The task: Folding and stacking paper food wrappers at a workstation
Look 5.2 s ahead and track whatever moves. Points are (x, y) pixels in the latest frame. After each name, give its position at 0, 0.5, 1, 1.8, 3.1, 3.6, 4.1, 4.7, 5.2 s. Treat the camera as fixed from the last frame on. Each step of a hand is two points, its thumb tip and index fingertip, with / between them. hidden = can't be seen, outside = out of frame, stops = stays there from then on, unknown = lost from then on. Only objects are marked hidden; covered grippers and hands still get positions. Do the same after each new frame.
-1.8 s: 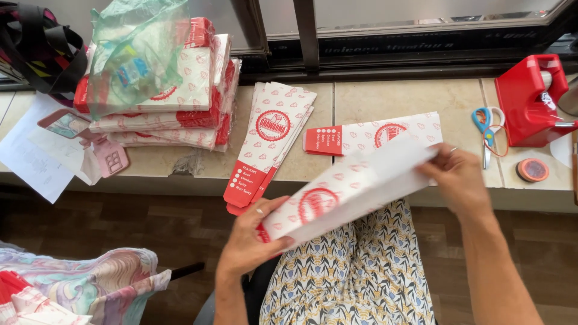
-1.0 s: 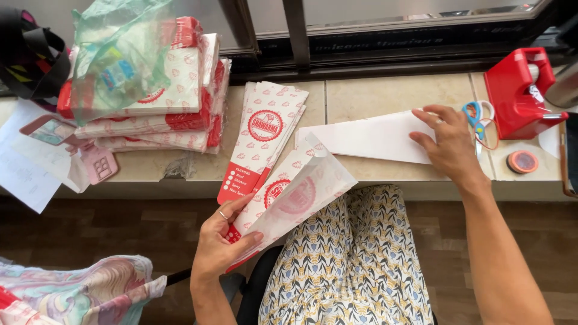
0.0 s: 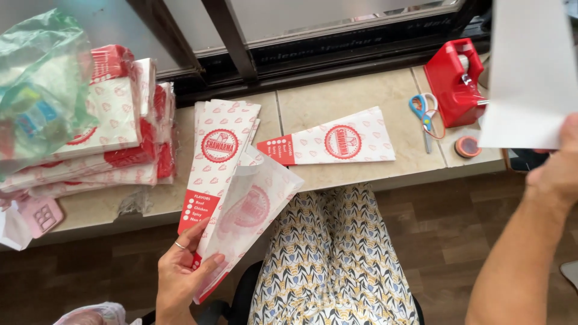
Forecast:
plain white paper sheet: (528, 72) (518, 98) (480, 158) stops
bunch of red-and-white shawarma wrappers: (244, 212) (282, 217) (301, 220) (205, 232) (206, 220) (328, 147) (320, 172) stops
red-and-white shawarma wrapper: hidden hidden hidden hidden (352, 139) (380, 127) (433, 105) (336, 135) (439, 123)
left hand: (222, 256)/(205, 221) (256, 255)/(245, 217) (282, 246)/(274, 207) (208, 268)/(181, 231) (215, 260)/(189, 214) (318, 171)/(317, 124) (324, 181)/(299, 95) (311, 168)/(302, 147) (310, 167)/(300, 150)
right hand: (568, 114)/(570, 110) (523, 121)/(557, 116) (357, 178)/(358, 166) (401, 129)/(404, 124) (408, 126)/(420, 111) unknown

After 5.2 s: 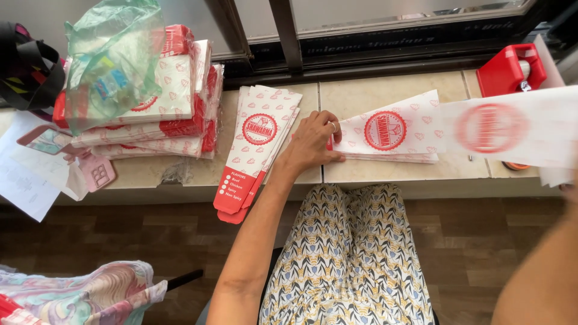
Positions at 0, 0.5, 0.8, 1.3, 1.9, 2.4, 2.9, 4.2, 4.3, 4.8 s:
red-and-white shawarma wrapper: (488, 128) (427, 121) (388, 116) (370, 136) (370, 136) (370, 136) (370, 136) (370, 136) (370, 136) hidden
bunch of red-and-white shawarma wrappers: (255, 144) (255, 144) (255, 144) (255, 144) (255, 144) (255, 144) (255, 142) (344, 190) (344, 198) (241, 192)
left hand: (344, 159)/(336, 142) (338, 153)/(331, 133) (270, 117)/(273, 105) (337, 167)/(347, 103) (363, 155)/(355, 112) (358, 150)/(351, 120) (277, 159)/(255, 142) (318, 221)/(310, 186) (320, 233)/(309, 187) (233, 233)/(213, 201)

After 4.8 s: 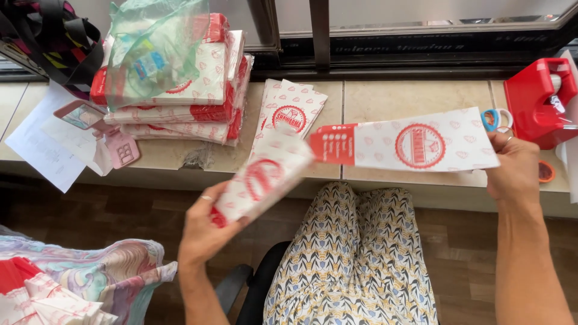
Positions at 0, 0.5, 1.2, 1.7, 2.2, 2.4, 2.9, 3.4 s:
bunch of red-and-white shawarma wrappers: (262, 181) (351, 192) (257, 186) (350, 193) (261, 186) (254, 185) (354, 202) (284, 133)
red-and-white shawarma wrapper: (408, 144) (390, 139) hidden hidden hidden hidden hidden hidden
red-and-white shawarma wrapper: hidden hidden (406, 146) (391, 140) hidden hidden hidden hidden
red-and-white shawarma wrapper: hidden hidden hidden hidden (409, 147) (400, 146) (395, 145) hidden
left hand: (251, 219)/(234, 187) (316, 224)/(313, 185) (239, 223)/(227, 194) (319, 226)/(313, 187) (246, 224)/(231, 195) (241, 223)/(224, 195) (323, 234)/(318, 197) (275, 167)/(253, 147)
right hand: (466, 149)/(466, 139) (406, 177)/(406, 163) (477, 154)/(461, 141) (401, 176)/(400, 167) (463, 141)/(467, 137) (470, 139)/(473, 132) (398, 186)/(398, 177) (419, 143)/(404, 117)

